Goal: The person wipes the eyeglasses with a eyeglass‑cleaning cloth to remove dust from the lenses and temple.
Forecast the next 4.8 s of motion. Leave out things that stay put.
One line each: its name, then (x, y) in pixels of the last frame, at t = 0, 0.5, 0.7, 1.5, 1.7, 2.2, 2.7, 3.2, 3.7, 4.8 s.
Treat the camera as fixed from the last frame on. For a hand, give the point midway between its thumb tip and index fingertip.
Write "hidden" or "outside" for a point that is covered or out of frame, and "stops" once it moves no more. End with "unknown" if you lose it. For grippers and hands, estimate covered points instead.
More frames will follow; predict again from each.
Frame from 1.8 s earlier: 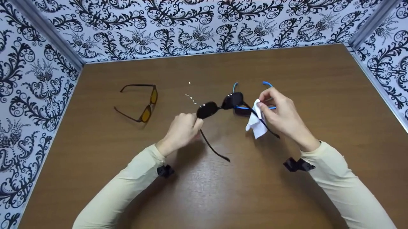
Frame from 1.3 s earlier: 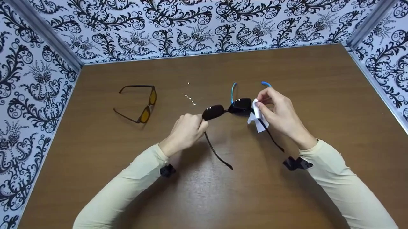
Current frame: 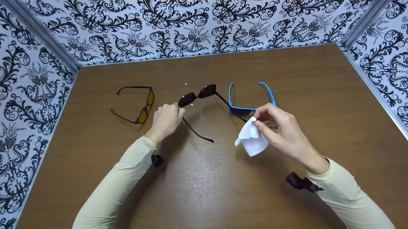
black sunglasses with dark lenses: (198, 97) (202, 99) (205, 100) (219, 109) (218, 108) (206, 98) (198, 95) (204, 97) (210, 100) (202, 95)
white cleaning cloth: (252, 138) (248, 132) (249, 132) (243, 118) (242, 119) (246, 129) (246, 132) (218, 145) (202, 135) (215, 135)
left hand: (180, 114) (183, 117) (185, 118) (195, 126) (195, 125) (185, 116) (180, 113) (186, 115) (192, 117) (185, 112)
right hand: (256, 123) (249, 120) (248, 118) (247, 104) (248, 106) (252, 114) (247, 121) (221, 133) (209, 123) (219, 125)

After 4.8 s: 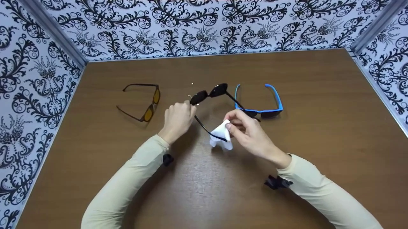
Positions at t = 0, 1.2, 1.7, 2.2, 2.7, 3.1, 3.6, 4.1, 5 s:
black sunglasses with dark lenses: (209, 95) (207, 91) (212, 93) (217, 93) (206, 90) (192, 89) (186, 73) (193, 75) (200, 92)
white cleaning cloth: (221, 136) (208, 134) (204, 126) (205, 127) (223, 137) (236, 127) (239, 127) (251, 115) (273, 105)
left hand: (191, 111) (191, 107) (196, 109) (199, 108) (188, 104) (176, 97) (167, 83) (178, 91) (184, 104)
right hand: (226, 126) (206, 126) (205, 120) (207, 117) (225, 127) (242, 121) (247, 119) (263, 106) (289, 94)

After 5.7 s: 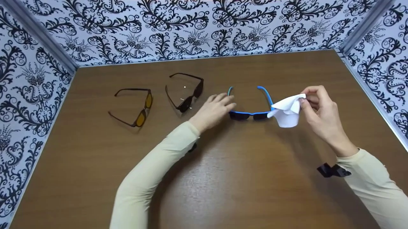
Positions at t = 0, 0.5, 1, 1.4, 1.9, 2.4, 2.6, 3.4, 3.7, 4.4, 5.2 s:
blue-framed sunglasses: (251, 114) (251, 114) (251, 104) (254, 100) (248, 103) (245, 103) (244, 105) (244, 111) (240, 109) (239, 108) (241, 112)
white cleaning cloth: (287, 111) (284, 119) (273, 117) (263, 119) (250, 113) (247, 119) (247, 116) (242, 123) (237, 126) (239, 124) (252, 115)
left hand: (230, 110) (229, 116) (228, 117) (238, 119) (237, 127) (233, 128) (231, 130) (229, 134) (227, 132) (225, 131) (223, 133)
right hand: (303, 98) (300, 106) (286, 104) (266, 104) (248, 111) (243, 123) (242, 116) (239, 123) (238, 128) (240, 127) (251, 106)

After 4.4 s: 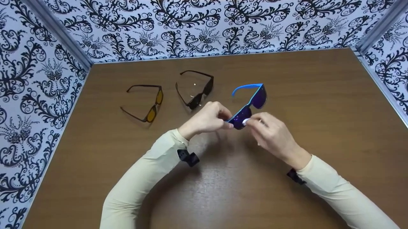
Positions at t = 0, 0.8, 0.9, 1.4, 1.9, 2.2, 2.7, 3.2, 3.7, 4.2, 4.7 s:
blue-framed sunglasses: (249, 104) (251, 109) (250, 108) (251, 110) (252, 111) (251, 109) (249, 115) (243, 108) (244, 99) (235, 93) (240, 98)
white cleaning cloth: (248, 122) (262, 113) (260, 119) (268, 112) (273, 115) (265, 118) (268, 116) (263, 123) (258, 127) (248, 125) (240, 115)
left hand: (234, 128) (231, 130) (230, 129) (232, 131) (232, 132) (232, 131) (229, 135) (227, 130) (228, 122) (221, 107) (225, 112)
right hand: (249, 125) (261, 103) (258, 110) (265, 102) (271, 101) (261, 109) (265, 103) (263, 110) (262, 115) (254, 116) (243, 105)

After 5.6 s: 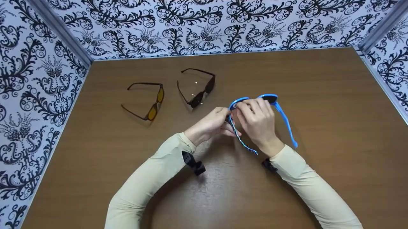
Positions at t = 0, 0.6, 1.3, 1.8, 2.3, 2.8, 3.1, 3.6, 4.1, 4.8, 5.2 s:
blue-framed sunglasses: (253, 101) (251, 102) (251, 103) (250, 102) (246, 103) (245, 108) (243, 108) (244, 107) (242, 106) (242, 103) (240, 100)
white cleaning cloth: (237, 117) (233, 119) (231, 117) (230, 110) (244, 121) (258, 122) (252, 118) (258, 123) (259, 123) (259, 120) (253, 109)
left hand: (234, 118) (233, 122) (233, 123) (233, 124) (228, 123) (230, 126) (230, 126) (230, 126) (228, 125) stops
right hand: (241, 106) (235, 113) (234, 114) (234, 111) (244, 106) (259, 99) (252, 104) (263, 98) (260, 102) (260, 99) (253, 95)

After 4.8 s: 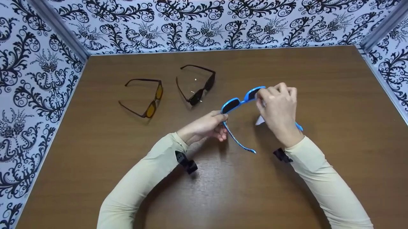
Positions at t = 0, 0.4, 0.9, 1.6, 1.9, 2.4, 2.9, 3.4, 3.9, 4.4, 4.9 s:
blue-framed sunglasses: (243, 102) (241, 99) (242, 97) (220, 88) (217, 87) (215, 89) (228, 90) (246, 99) (231, 88) (218, 79) (223, 83)
white cleaning cloth: (260, 119) (254, 107) (254, 102) (288, 90) (279, 103) (291, 97) (269, 109) (269, 102) (270, 107) (271, 115) (267, 114)
left hand: (229, 122) (228, 121) (229, 119) (213, 110) (212, 110) (210, 111) (218, 113) (229, 121) (219, 111) (209, 104) (213, 107)
right hand: (261, 98) (254, 94) (262, 90) (304, 74) (290, 85) (302, 82) (272, 93) (271, 89) (273, 97) (278, 103) (272, 104)

